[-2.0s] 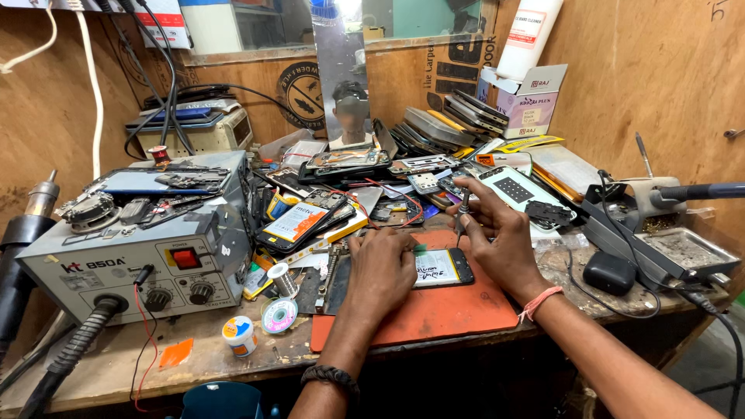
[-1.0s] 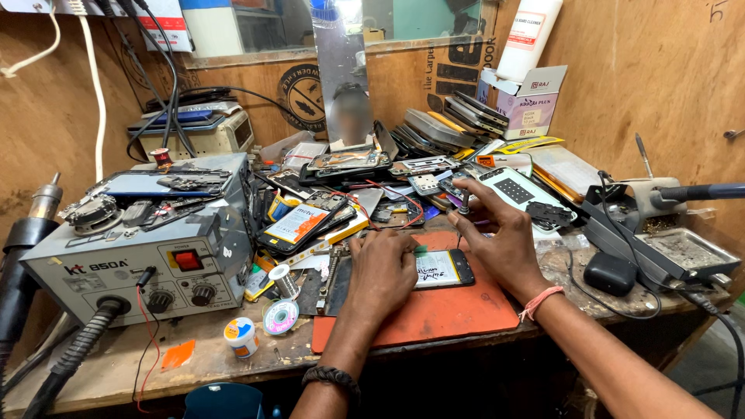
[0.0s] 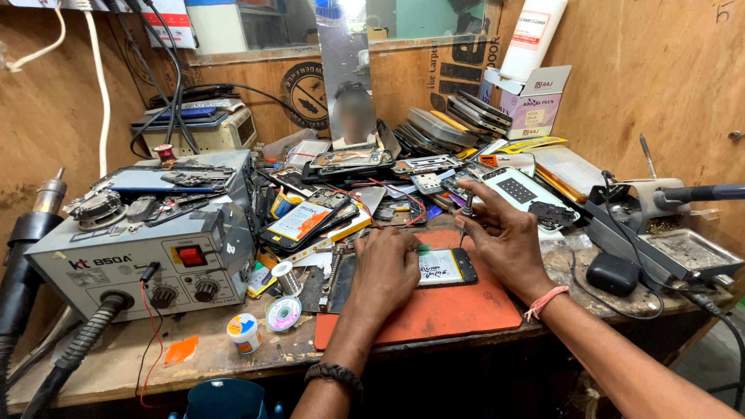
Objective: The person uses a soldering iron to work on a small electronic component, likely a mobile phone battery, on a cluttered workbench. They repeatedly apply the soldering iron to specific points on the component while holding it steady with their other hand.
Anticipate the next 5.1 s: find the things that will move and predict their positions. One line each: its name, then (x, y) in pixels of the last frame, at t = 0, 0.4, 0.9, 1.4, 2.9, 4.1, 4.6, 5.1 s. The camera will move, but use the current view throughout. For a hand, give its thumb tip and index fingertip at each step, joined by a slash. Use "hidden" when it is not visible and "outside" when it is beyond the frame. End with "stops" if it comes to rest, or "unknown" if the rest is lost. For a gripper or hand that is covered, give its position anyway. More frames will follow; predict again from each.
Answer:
small grey precision screwdriver: (467, 213) (467, 213) (469, 212) (482, 206) (427, 263) (466, 218) (491, 214) (489, 223)
left hand: (409, 253)/(417, 250) (409, 254)/(417, 250) (409, 254)/(416, 249) (407, 256)/(416, 246) (387, 240)/(409, 231) (428, 252)/(425, 250) (442, 303)/(450, 293) (449, 283)/(443, 262)
right hand: (457, 222)/(460, 179) (458, 223)/(462, 180) (458, 221)/(464, 180) (473, 204)/(497, 156) (436, 263)/(426, 235) (473, 216)/(474, 192) (494, 207)/(506, 188) (492, 217)/(507, 192)

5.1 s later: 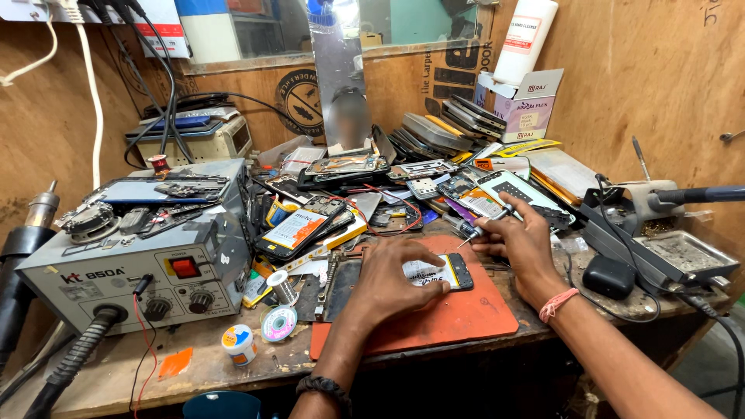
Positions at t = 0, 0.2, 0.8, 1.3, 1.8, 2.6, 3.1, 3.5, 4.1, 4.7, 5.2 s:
right hand: (487, 221)/(501, 195) (485, 219)/(507, 194) (485, 224)/(492, 203) (479, 225)/(489, 205) (477, 227)/(488, 206) (476, 226)/(486, 204) (479, 226)/(490, 203) stops

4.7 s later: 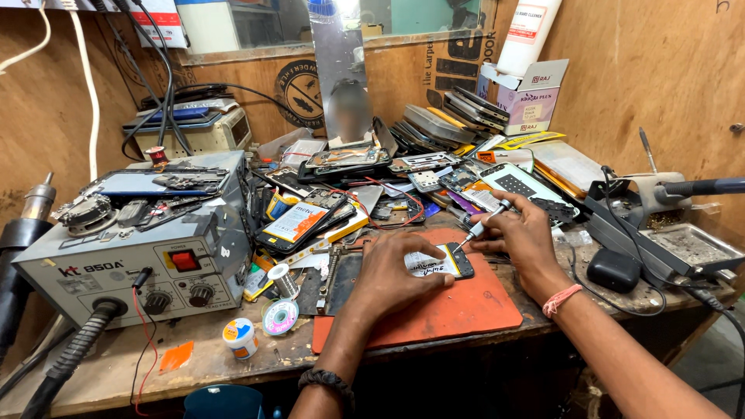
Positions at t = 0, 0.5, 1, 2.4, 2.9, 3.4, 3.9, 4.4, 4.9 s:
right hand: (488, 217)/(492, 194) (488, 216)/(493, 191) (483, 216)/(490, 188) (495, 204)/(506, 183) (479, 212)/(500, 182) (470, 221)/(489, 184) (468, 223)/(486, 186) (465, 223)/(482, 183) (460, 226)/(474, 174)

